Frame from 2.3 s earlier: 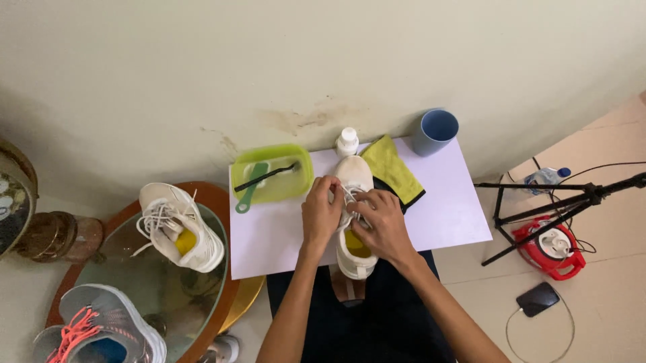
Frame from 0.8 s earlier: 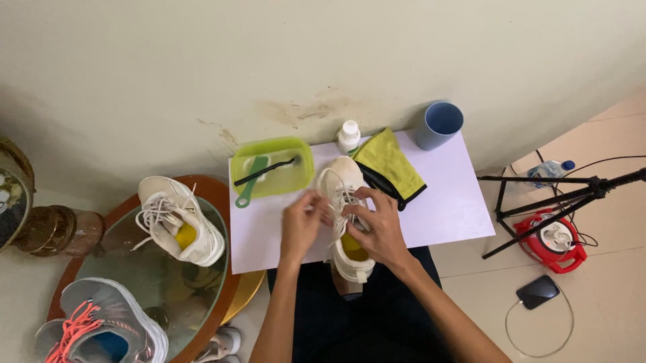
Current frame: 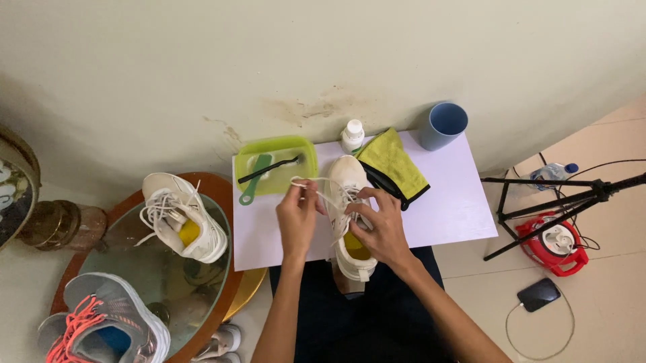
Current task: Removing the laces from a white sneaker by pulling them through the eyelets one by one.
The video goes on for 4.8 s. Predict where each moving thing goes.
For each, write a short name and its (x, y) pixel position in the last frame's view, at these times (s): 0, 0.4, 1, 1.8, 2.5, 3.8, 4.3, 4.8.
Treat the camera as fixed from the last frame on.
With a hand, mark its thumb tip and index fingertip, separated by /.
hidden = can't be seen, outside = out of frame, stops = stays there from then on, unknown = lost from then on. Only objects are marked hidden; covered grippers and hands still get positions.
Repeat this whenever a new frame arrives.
white shoelace: (328, 194) (339, 201) (336, 203) (355, 197) (360, 191) stops
left hand: (312, 186)/(318, 190) (344, 208)/(335, 207) (310, 193)/(315, 192) (370, 229)/(332, 194) (373, 226)/(358, 209) (357, 223)/(353, 207) stops
right hand: (349, 220)/(347, 212) (349, 218)/(346, 210) (349, 217)/(346, 210) (367, 206)/(367, 202) (375, 199)/(374, 189) (381, 210)/(383, 206) (396, 182)/(390, 189) (372, 206)/(372, 206)

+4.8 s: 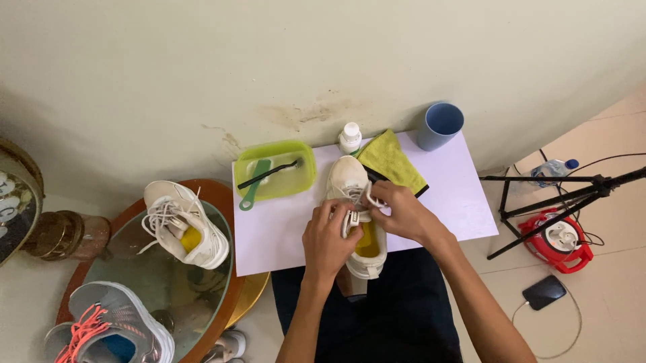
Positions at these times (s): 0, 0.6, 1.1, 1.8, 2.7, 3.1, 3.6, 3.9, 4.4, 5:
white shoelace: (363, 195) (367, 191) (351, 196) (351, 191) (352, 192) (348, 193) (343, 193) (344, 193) (342, 199) (341, 198)
left hand: (357, 228)/(353, 211) (363, 230)/(352, 201) (343, 204)/(346, 202) (338, 194)/(334, 193) (345, 198)/(339, 203) (343, 192)/(326, 202) (319, 187)/(309, 185) (343, 200)/(338, 205) (340, 206)/(325, 214) (320, 192)/(323, 188)
right hand: (371, 209)/(371, 209) (379, 209)/(376, 185) (367, 206)/(363, 194) (362, 216)/(353, 202) (365, 214)/(361, 181) stops

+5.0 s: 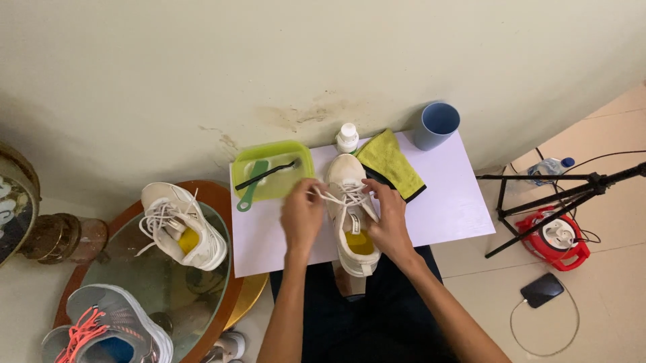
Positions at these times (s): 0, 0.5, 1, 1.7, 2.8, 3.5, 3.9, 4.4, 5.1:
white shoelace: (340, 198) (338, 198) (339, 202) (353, 192) (351, 194) (356, 196) (358, 195) (363, 195) (360, 189)
left hand: (319, 192)/(322, 188) (338, 201)/(331, 181) (318, 229)/(336, 212) (370, 224)/(357, 214) (364, 221)/(353, 224) (363, 220)/(355, 222) (363, 219)/(353, 223) (364, 220)/(353, 219) (365, 219)/(353, 225)
right hand: (364, 215)/(363, 180) (364, 215)/(363, 179) (372, 205)/(369, 195) (362, 196)/(363, 195) (361, 203)/(361, 208) (382, 202)/(385, 213) (371, 210)/(369, 200) (385, 184)/(384, 195) (376, 206)/(373, 204)

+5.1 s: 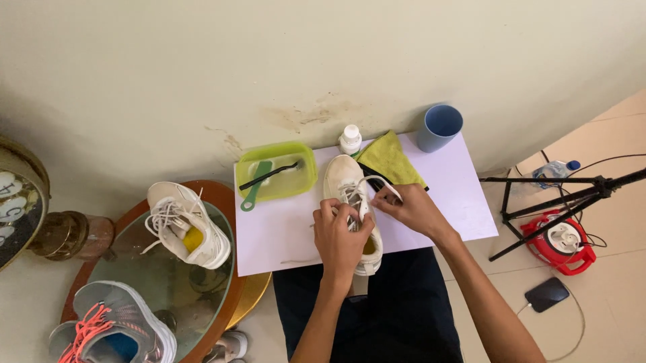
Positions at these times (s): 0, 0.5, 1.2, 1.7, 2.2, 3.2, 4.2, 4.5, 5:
white shoelace: (363, 189) (361, 192) (351, 192) (348, 194) (344, 192) (344, 193) (332, 185) (328, 189) (332, 184)
left hand: (368, 218)/(356, 224) (353, 202)/(345, 197) (342, 186)/(340, 187) (338, 182)/(334, 182) (329, 179)/(329, 185) (342, 192)/(331, 201) (349, 196)/(335, 187) (315, 184)/(316, 181) (302, 192)/(316, 187)
right hand: (379, 205)/(376, 203) (385, 210)/(377, 184) (360, 209)/(353, 184) stops

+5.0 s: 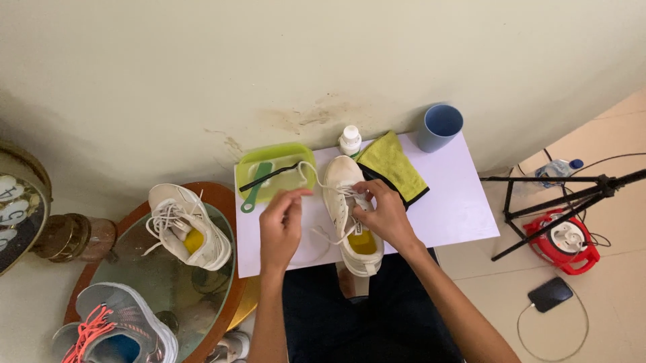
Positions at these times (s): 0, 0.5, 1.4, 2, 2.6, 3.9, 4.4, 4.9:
white shoelace: (328, 189) (338, 212) (351, 195) (346, 193) (350, 191) (357, 190) (360, 192) (362, 189)
left hand: (298, 197)/(312, 192) (274, 232)/(285, 233) (367, 219)/(349, 206) (361, 212)/(352, 216) (355, 215)/(349, 213) stops
right hand: (358, 210)/(354, 190) (357, 200)/(358, 197) (361, 199)/(358, 193) (352, 193)/(345, 190) (360, 192)/(356, 192) (362, 205)/(368, 201) (375, 201)/(374, 202) (384, 185)/(378, 193)

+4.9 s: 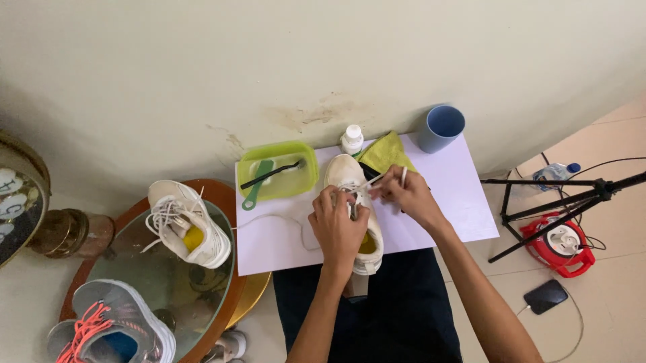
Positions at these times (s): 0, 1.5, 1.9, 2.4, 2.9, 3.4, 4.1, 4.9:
white shoelace: (365, 186) (346, 193) (348, 190) (344, 189) (343, 189) (342, 183) (337, 196) (328, 193)
left hand: (360, 209)/(353, 205) (343, 191)/(340, 189) (342, 180)/(338, 182) (340, 174)/(338, 175) (339, 171)/(335, 171) (339, 173)/(330, 168) (343, 189)/(338, 192) (345, 173)/(341, 180)
right hand: (387, 182)/(382, 189) (355, 206)/(352, 193) (357, 210)/(350, 191) (355, 210)/(349, 190) (361, 210)/(354, 197) stops

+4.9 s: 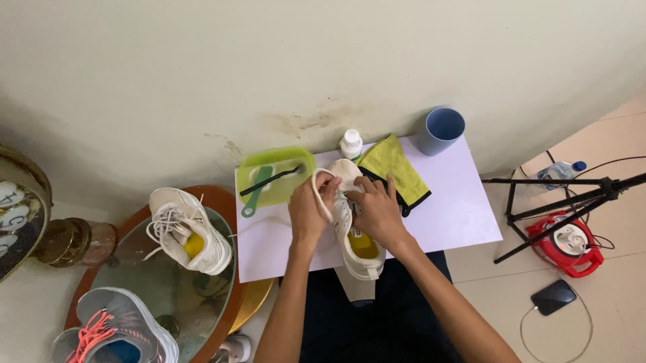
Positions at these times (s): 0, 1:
white shoelace: (325, 199) (351, 195)
left hand: (341, 178)/(338, 186) (354, 210)/(347, 194)
right hand: (355, 216)/(349, 202) (361, 197)/(361, 189)

